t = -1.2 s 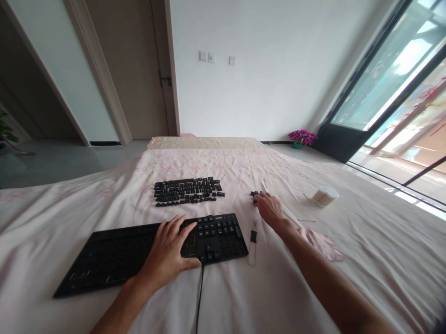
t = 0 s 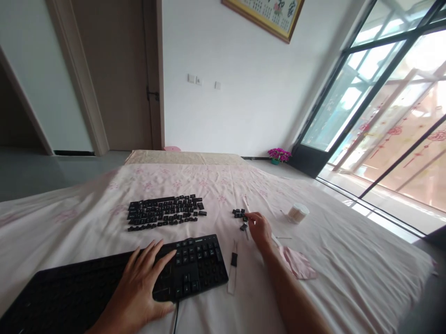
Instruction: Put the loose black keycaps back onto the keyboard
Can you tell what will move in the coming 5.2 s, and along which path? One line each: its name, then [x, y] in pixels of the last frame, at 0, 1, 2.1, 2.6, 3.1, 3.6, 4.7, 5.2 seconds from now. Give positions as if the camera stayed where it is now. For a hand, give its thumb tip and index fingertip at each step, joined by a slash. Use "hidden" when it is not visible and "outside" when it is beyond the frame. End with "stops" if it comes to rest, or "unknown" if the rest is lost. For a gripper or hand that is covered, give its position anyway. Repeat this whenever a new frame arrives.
small black keycap: [235, 212] [235, 213] hidden [201, 257] [197, 259] [197, 260] [199, 264] [199, 264]
left hand: [162, 296]/[174, 253] [164, 297]/[175, 253] [168, 300]/[174, 253] stops
right hand: [251, 219]/[245, 214] [236, 211]/[235, 210] unknown

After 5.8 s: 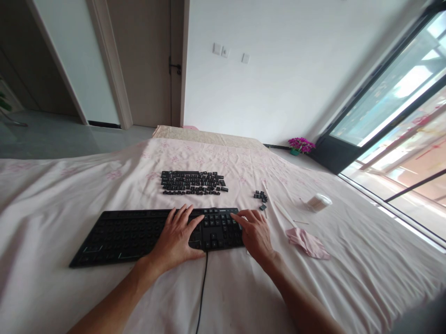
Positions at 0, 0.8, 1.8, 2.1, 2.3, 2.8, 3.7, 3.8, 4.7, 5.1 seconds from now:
small black keycap: [257, 192] [257, 192] [257, 192] [257, 192] [257, 192] [258, 191] [231, 224] stops
right hand: [247, 225]/[231, 215] [234, 230]/[223, 228] [242, 210]/[234, 204] [264, 190]/[261, 188] [264, 190]/[261, 189] [258, 191]/[257, 191] [234, 226]/[230, 223] [233, 229]/[229, 225] [231, 231]/[229, 229] [238, 236]/[228, 225]

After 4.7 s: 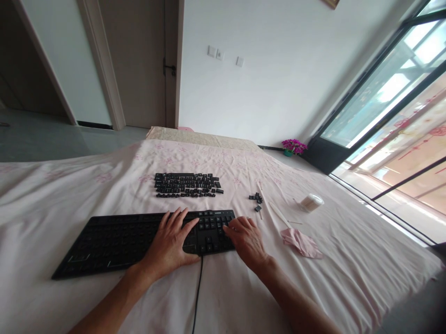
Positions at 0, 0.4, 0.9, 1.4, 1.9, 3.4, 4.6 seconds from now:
small black keycap: [257, 195] [257, 195] [257, 195] [257, 195] [258, 194] [232, 227] [230, 228]
right hand: [226, 233]/[224, 231] [234, 239]/[223, 228] [248, 223]/[237, 214] [262, 191]/[260, 190] [260, 193]/[259, 192] [234, 233]/[229, 228] [242, 241]/[229, 228]

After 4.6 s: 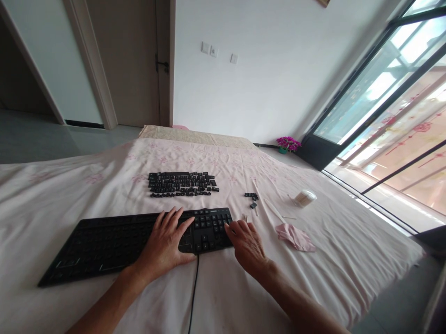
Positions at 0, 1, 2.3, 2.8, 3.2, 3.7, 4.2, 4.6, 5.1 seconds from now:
small black keycap: [247, 195] [247, 195] [246, 191] [221, 229] [217, 231] [217, 231] [217, 233] stops
right hand: [238, 238]/[225, 226] [256, 207]/[254, 204] [247, 193]/[246, 196] [223, 232]/[219, 226] [220, 236]/[217, 232] [222, 239]/[216, 232] [230, 242]/[215, 230] [257, 194]/[254, 191] [254, 191]/[252, 190]

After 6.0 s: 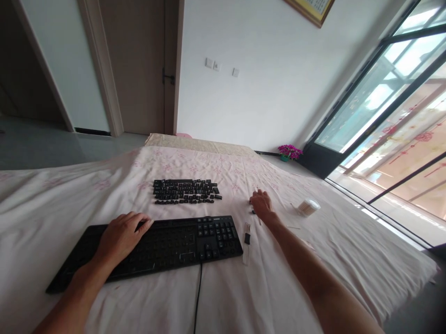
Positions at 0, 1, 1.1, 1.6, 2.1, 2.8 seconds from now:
small black keycap: [250, 201] [228, 233] [226, 239] [224, 243] [224, 243] hidden
right hand: [252, 202]/[251, 204] [231, 233]/[227, 227] [228, 242]/[224, 234] [228, 246]/[223, 239] [229, 247]/[224, 240] [237, 252]/[223, 240]

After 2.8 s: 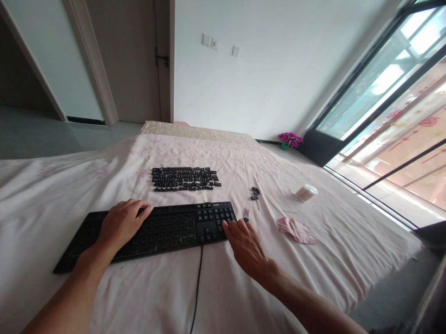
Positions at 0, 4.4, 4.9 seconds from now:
right hand: [236, 235]/[222, 224] [262, 210]/[257, 206] [259, 191]/[257, 190]

